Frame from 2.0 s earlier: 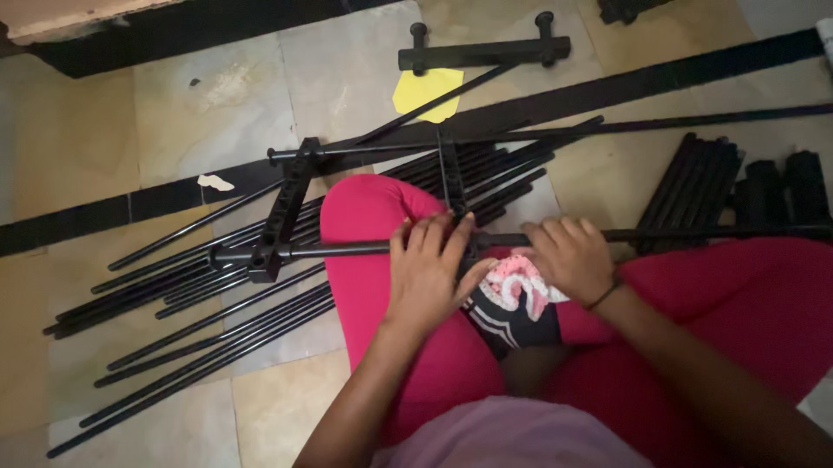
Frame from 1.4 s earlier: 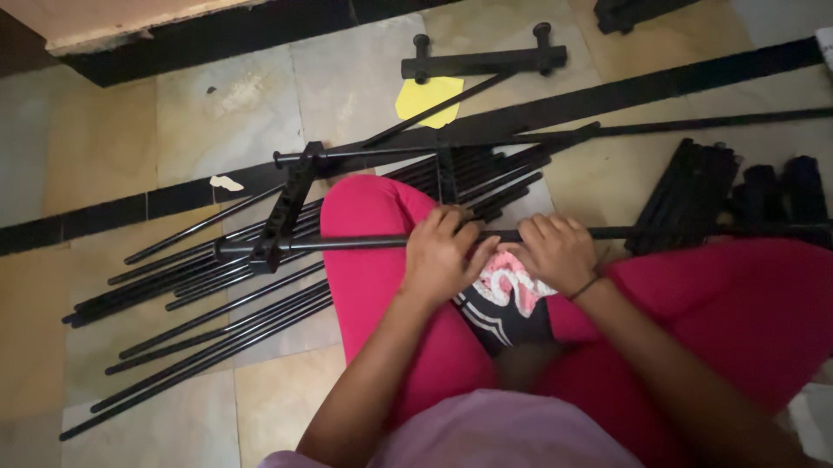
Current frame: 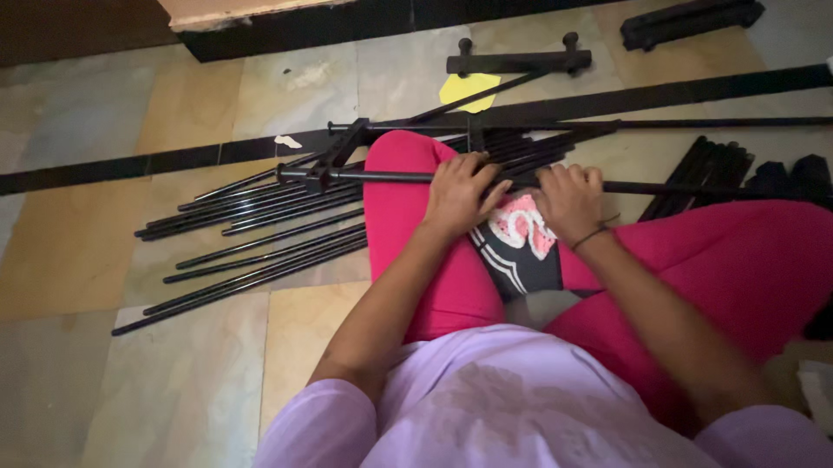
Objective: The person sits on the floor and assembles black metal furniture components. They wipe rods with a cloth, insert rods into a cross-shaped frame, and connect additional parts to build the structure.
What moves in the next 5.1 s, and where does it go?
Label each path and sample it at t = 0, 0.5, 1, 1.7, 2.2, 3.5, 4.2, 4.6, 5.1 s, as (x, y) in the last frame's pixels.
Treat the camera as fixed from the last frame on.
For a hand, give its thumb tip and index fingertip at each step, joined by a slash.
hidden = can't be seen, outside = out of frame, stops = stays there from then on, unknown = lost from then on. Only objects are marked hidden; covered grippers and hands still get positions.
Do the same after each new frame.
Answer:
pink and white crocheted cloth: (522, 224) (522, 224) (522, 224) (522, 224) (522, 224) (530, 222) (544, 201) (557, 203) (560, 206)
long black metal rod: (677, 190) (679, 202) (684, 197) (682, 196) (679, 191) (703, 193) stops
left hand: (508, 185)/(499, 164) (505, 186)/(486, 162) (501, 190)/(485, 163) (498, 200)/(486, 163) (500, 200)/(494, 163) (561, 204)/(552, 196) (564, 190)/(555, 192) (566, 193)/(557, 184) (558, 184)/(548, 186)
right hand: (531, 195)/(542, 178) (528, 185)/(553, 194) (540, 201)/(552, 197) (520, 197)/(556, 190) (529, 195)/(557, 196) (587, 195)/(599, 187) (593, 197)/(607, 195) (589, 197)/(607, 182) (586, 180)/(606, 193)

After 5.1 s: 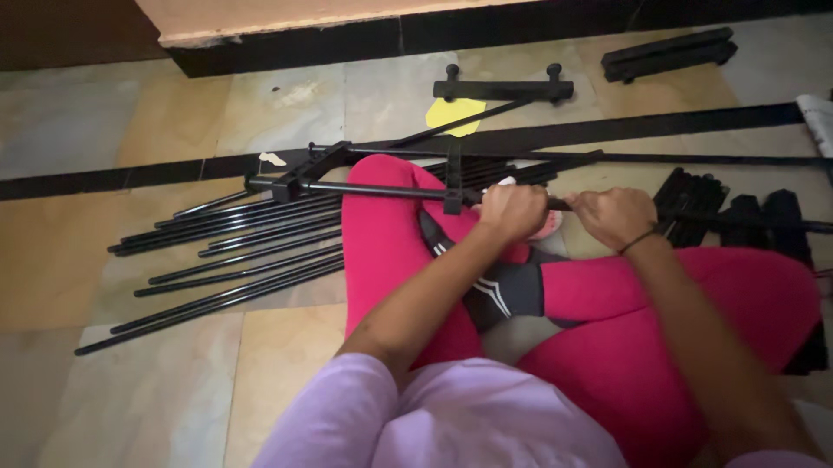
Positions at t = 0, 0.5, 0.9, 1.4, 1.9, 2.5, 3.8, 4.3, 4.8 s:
long black metal rod: (683, 214) (682, 215) (709, 214) (726, 208) (696, 209) (685, 214) (694, 199) (692, 220) (697, 210)
left hand: (541, 204)/(532, 206) (547, 220)/(530, 213) (537, 198)/(532, 192) (538, 221)/(525, 220) (538, 202)/(536, 193) (550, 225)/(523, 221) (543, 199)/(536, 188) (534, 213)/(524, 209) (530, 204)/(529, 191)
right hand: (569, 200)/(589, 212) (565, 219)/(586, 205) (558, 217)/(589, 209) (563, 220)/(588, 208) (567, 216)/(588, 202) (564, 205)/(580, 214) (574, 206)/(579, 190) (545, 218)/(574, 218) (564, 211)/(573, 199)

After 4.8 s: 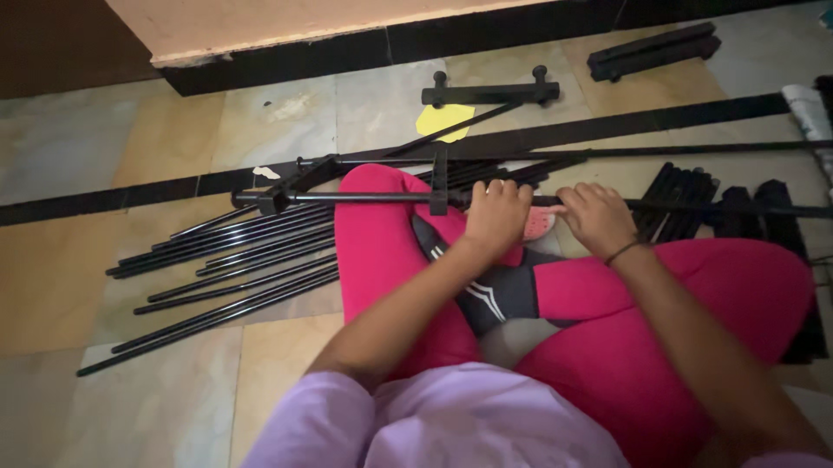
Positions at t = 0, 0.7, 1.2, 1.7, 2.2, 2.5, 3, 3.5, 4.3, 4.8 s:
pink and white crocheted cloth: (536, 222) (520, 230) (533, 222) (521, 227) (533, 222) stops
long black metal rod: (683, 207) (679, 219) (682, 216) (684, 223) (685, 210) (687, 214) (690, 218) (683, 220) (686, 219) (693, 229)
left hand: (520, 206)/(519, 193) (535, 223)/(518, 212) (518, 203)/(514, 199) (531, 228)/(505, 218) (519, 206)/(514, 199) (527, 218)/(512, 209) (525, 213)/(522, 200) (517, 203)/(512, 204) (535, 215)/(532, 198) (543, 206)/(540, 187)
right hand: (555, 212)/(563, 199) (549, 228)/(568, 207) (555, 218)/(565, 207) (554, 219)/(558, 207) (560, 216)/(572, 201) (558, 221)/(567, 204) (556, 220)/(568, 202) (562, 217)/(573, 207) (569, 215)/(569, 198) (566, 211)/(569, 200)

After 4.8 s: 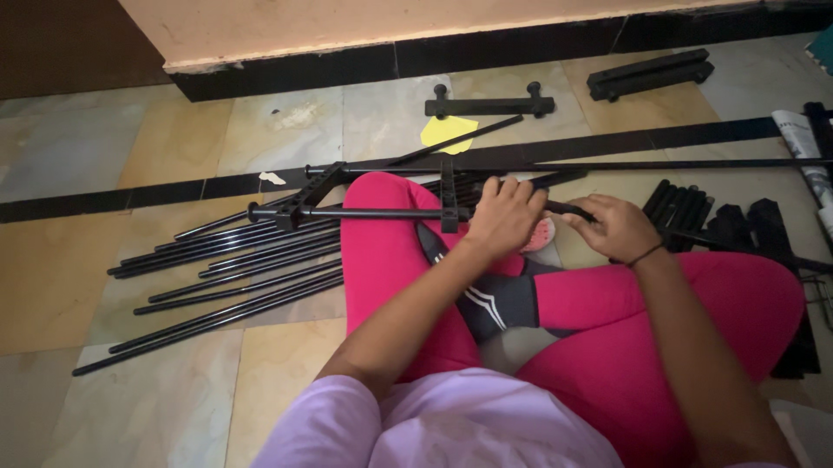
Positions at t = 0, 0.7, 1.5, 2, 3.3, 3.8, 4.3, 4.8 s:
pink and white crocheted cloth: (538, 233) (519, 216) (548, 232) (537, 202) (504, 201) (533, 194) (496, 150) (531, 180)
long black metal rod: (690, 237) (690, 219) (695, 226) (687, 232) (689, 229) (688, 229) (691, 236) (682, 238)
left hand: (544, 213)/(540, 195) (526, 257)/(520, 230) (506, 190)/(524, 187) (512, 198)/(507, 174) (461, 173)/(481, 161) (508, 190)/(514, 164) (466, 139)/(453, 126) (516, 155)/(503, 135)
right hand: (566, 218)/(569, 207) (580, 195)/(596, 185) (581, 202)/(600, 196) (577, 201)/(596, 205) (575, 205)/(604, 211) (579, 206)/(602, 208) (563, 209)/(573, 199) (549, 233)/(593, 166)

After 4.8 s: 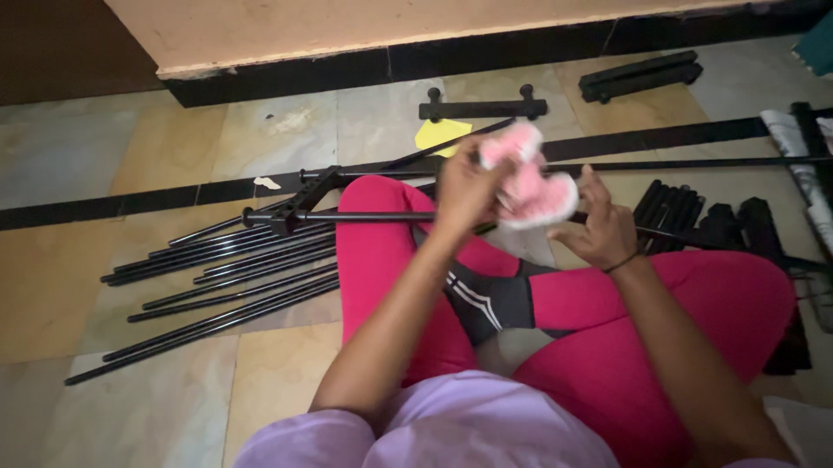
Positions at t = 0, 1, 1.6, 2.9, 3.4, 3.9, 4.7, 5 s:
pink and white crocheted cloth: (527, 182) (585, 172) (668, 174) (595, 219) (612, 225) (668, 188) (740, 209) (742, 226)
long black metal rod: (677, 239) (680, 241) (676, 239) (632, 164) (615, 176) (614, 181) (613, 213) (572, 215)
left hand: (513, 158)/(500, 138) (521, 212)/(525, 202) (563, 233)/(556, 214) (443, 221)/(415, 216) (446, 227)/(418, 223) (452, 229)/(428, 222) (446, 239)/(411, 226) (430, 224)/(393, 205)
right hand: (546, 235)/(589, 168) (603, 176)/(602, 207) (685, 168)/(738, 156) (615, 206)/(603, 201) (635, 191)/(632, 193) (717, 180)/(687, 155) (732, 189)/(711, 176) (727, 199)/(706, 183)

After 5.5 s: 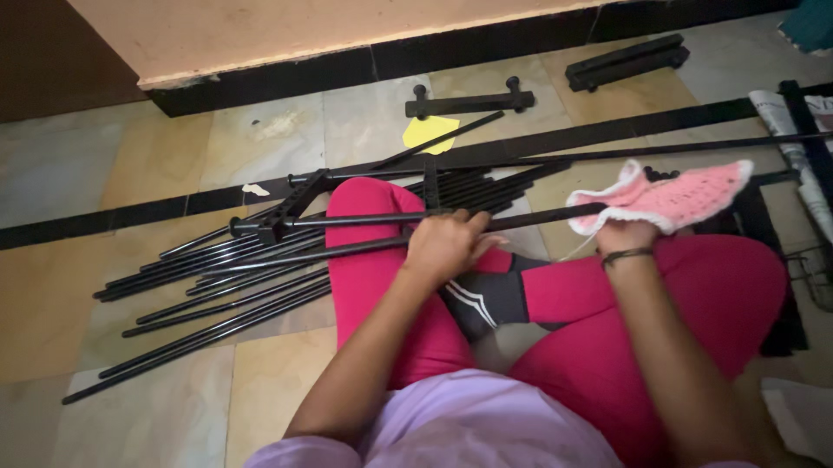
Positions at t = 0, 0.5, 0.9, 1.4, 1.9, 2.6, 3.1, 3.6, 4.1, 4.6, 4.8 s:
pink and white crocheted cloth: (664, 198) (736, 211) (764, 216) (594, 210) (560, 234) (656, 199) (636, 209) outside outside outside outside
long black metal rod: (514, 221) (458, 224) (405, 219) (396, 203) (515, 208) (601, 186) (703, 136) outside outside outside outside
left hand: (500, 240)/(478, 225) (453, 239)/(419, 223) (398, 236)/(357, 227) (402, 215)/(364, 216) (498, 227)/(486, 209) (447, 233)/(410, 229) (588, 258)/(585, 253) (596, 247)/(595, 244) (539, 250)/(540, 254) (530, 250)/(523, 265) (530, 249)/(521, 266)
right hand: (655, 185)/(628, 166) (726, 188)/(706, 172) (769, 190)/(756, 175) (620, 188)/(604, 182) (603, 182)/(569, 187) (687, 167)/(666, 157) (660, 151)/(669, 135) outside outside outside outside

